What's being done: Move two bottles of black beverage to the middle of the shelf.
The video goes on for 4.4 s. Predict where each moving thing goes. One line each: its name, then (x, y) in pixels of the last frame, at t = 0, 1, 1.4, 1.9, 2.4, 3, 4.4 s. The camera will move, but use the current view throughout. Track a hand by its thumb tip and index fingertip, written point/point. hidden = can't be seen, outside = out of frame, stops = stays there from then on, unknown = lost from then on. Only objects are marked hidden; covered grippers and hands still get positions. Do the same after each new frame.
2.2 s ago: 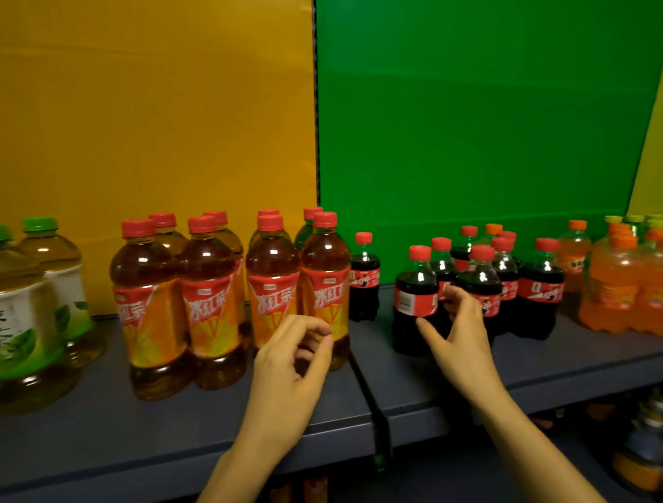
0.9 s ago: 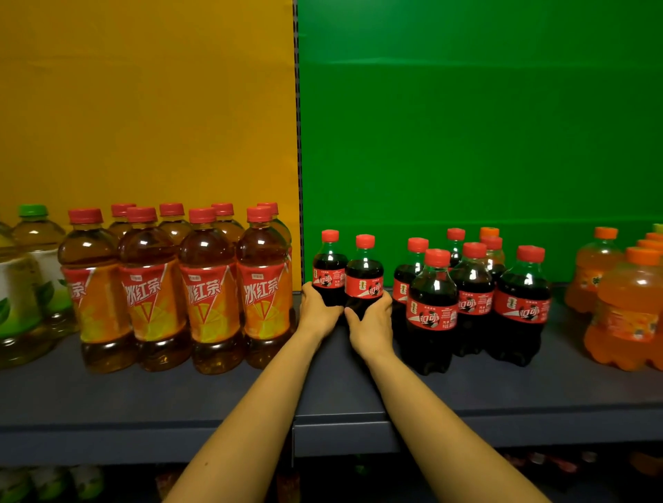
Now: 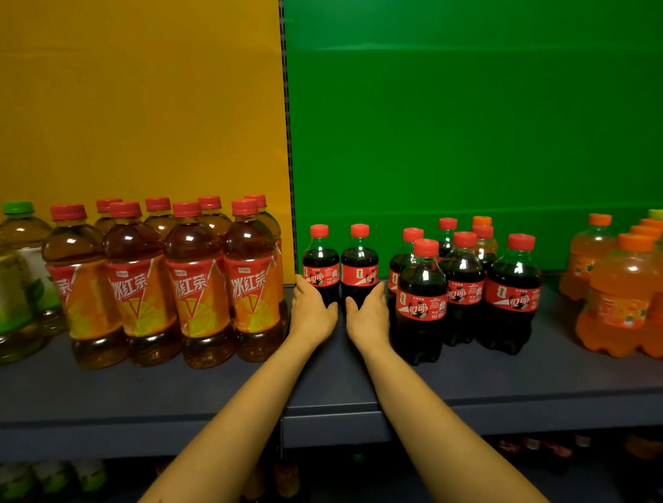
small cola bottle with red cap: (359, 270) (390, 247) stops
small cola bottle with red cap: (404, 272) (404, 272) (410, 277) (356, 294) (323, 291) (320, 289) (342, 285)
small cola bottle with red cap: (422, 303) (427, 300) (453, 305) (415, 290) (378, 289) (364, 288) (364, 289)
small cola bottle with red cap: (446, 244) (446, 244) (446, 244) (446, 244) (446, 244) (446, 244) (465, 239)
left hand: (336, 303)/(302, 273) (400, 311)/(382, 278) (427, 309)/(401, 282) (376, 324)/(344, 289) (343, 321)/(308, 292) (340, 319)/(305, 276) (446, 248)/(451, 229)
right hand: (348, 296)/(387, 276) (400, 325)/(450, 289) (424, 335)/(470, 294) (390, 321)/(430, 277) (357, 319)/(390, 282) (344, 315)/(373, 275) (482, 265)/(465, 255)

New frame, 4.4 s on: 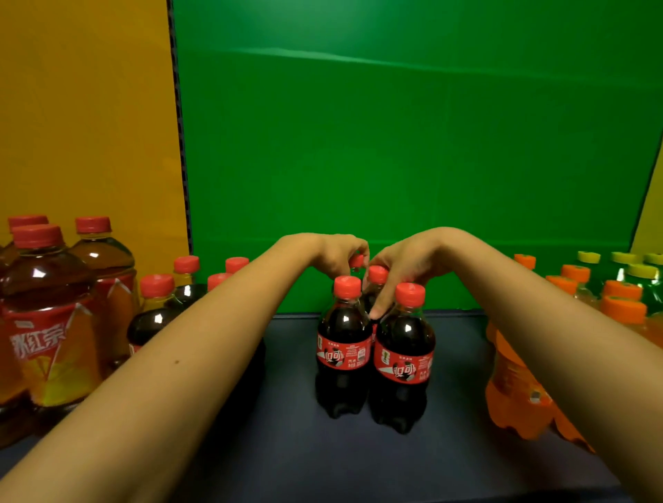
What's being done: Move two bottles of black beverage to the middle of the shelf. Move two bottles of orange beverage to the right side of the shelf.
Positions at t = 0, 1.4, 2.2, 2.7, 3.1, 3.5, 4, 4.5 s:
small cola bottle with red cap: (344, 348) (344, 348) (337, 346) (297, 345) stops
small cola bottle with red cap: (403, 359) (403, 359) (401, 355) (353, 342) stops
small cola bottle with red cap: (355, 285) (289, 297) stops
small cola bottle with red cap: (376, 308) (335, 296) stops
orange soda bottle: (382, 300) (382, 300) (382, 300) (382, 300) (382, 300) (382, 300) (382, 300) (402, 303)
orange soda bottle: (523, 373) (523, 373) (523, 373) (523, 373) (523, 373) (523, 373) (523, 373) (494, 350)
left hand: (350, 288)/(362, 265) (321, 266)/(311, 234) (353, 388)/(330, 326) (323, 381)/(279, 310) (293, 387)/(265, 337) (296, 386)/(285, 384) (445, 406)/(430, 382) (418, 335)/(381, 302)
right hand: (377, 316)/(366, 300) (328, 260)/(334, 237) (364, 395)/(406, 334) (325, 380)/(355, 318) (337, 385)/(363, 336) (336, 377)/(358, 335) (538, 395)/(557, 361) (471, 387)/(504, 339)

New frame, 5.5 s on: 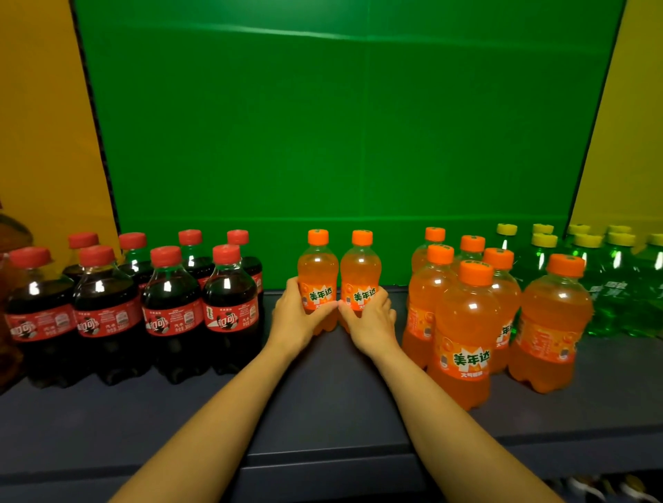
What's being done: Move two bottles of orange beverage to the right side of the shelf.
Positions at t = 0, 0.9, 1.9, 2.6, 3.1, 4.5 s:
orange soda bottle: (318, 282) (320, 265) stops
orange soda bottle: (360, 282) (362, 266) stops
orange soda bottle: (428, 306) (434, 307) (350, 314) (318, 308) stops
orange soda bottle: (466, 336) (468, 334) (423, 307) (365, 304) stops
orange soda bottle: (428, 256) (428, 256) (428, 256) (428, 256) (428, 256) (419, 279)
left hand: (336, 303)/(313, 283) (438, 349)/(416, 297) (386, 347)/(349, 295) (343, 340)/(318, 294) (342, 314)/(289, 266) (430, 250)/(415, 241)
right hand: (340, 300)/(374, 288) (429, 365)/(491, 309) (389, 331)/(431, 286) (340, 327)/(375, 285) (365, 303)/(392, 265) (474, 266)/(450, 255)

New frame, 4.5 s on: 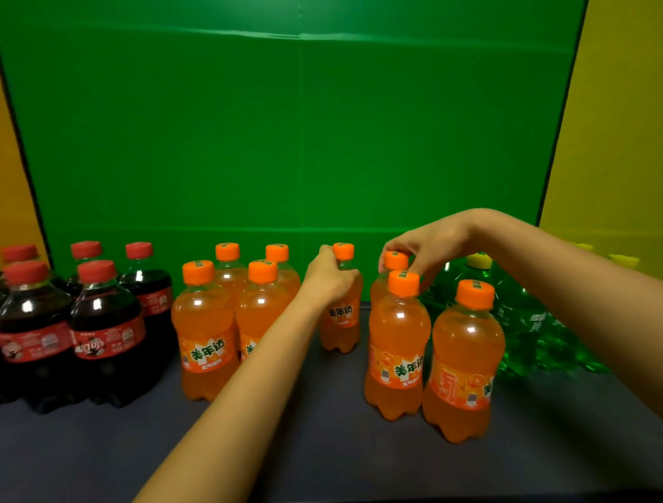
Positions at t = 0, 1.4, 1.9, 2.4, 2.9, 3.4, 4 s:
orange soda bottle: (205, 332) (205, 332) (205, 332) (205, 332) (205, 332) (214, 330) (224, 326)
orange soda bottle: (263, 319) (263, 319) (263, 319) (263, 319) (263, 319) (263, 319) (280, 328)
orange soda bottle: (341, 301) (335, 281) stops
orange soda bottle: (388, 290) (379, 279) stops
orange soda bottle: (398, 346) (398, 346) (371, 338) (336, 326) stops
orange soda bottle: (464, 362) (464, 362) (452, 357) (387, 328) stops
left hand: (358, 268)/(343, 257) (400, 315)/(384, 278) (394, 380)/(361, 316) (360, 361)/(318, 301) (248, 370)/(161, 313) (264, 371)/(236, 305) (264, 360)/(248, 321)
right hand: (399, 288)/(380, 274) (466, 238)/(441, 227) (432, 394)/(456, 324) (369, 360)/(393, 304) (365, 366)/(400, 296) (355, 355)/(386, 293) (356, 358)/(388, 298)

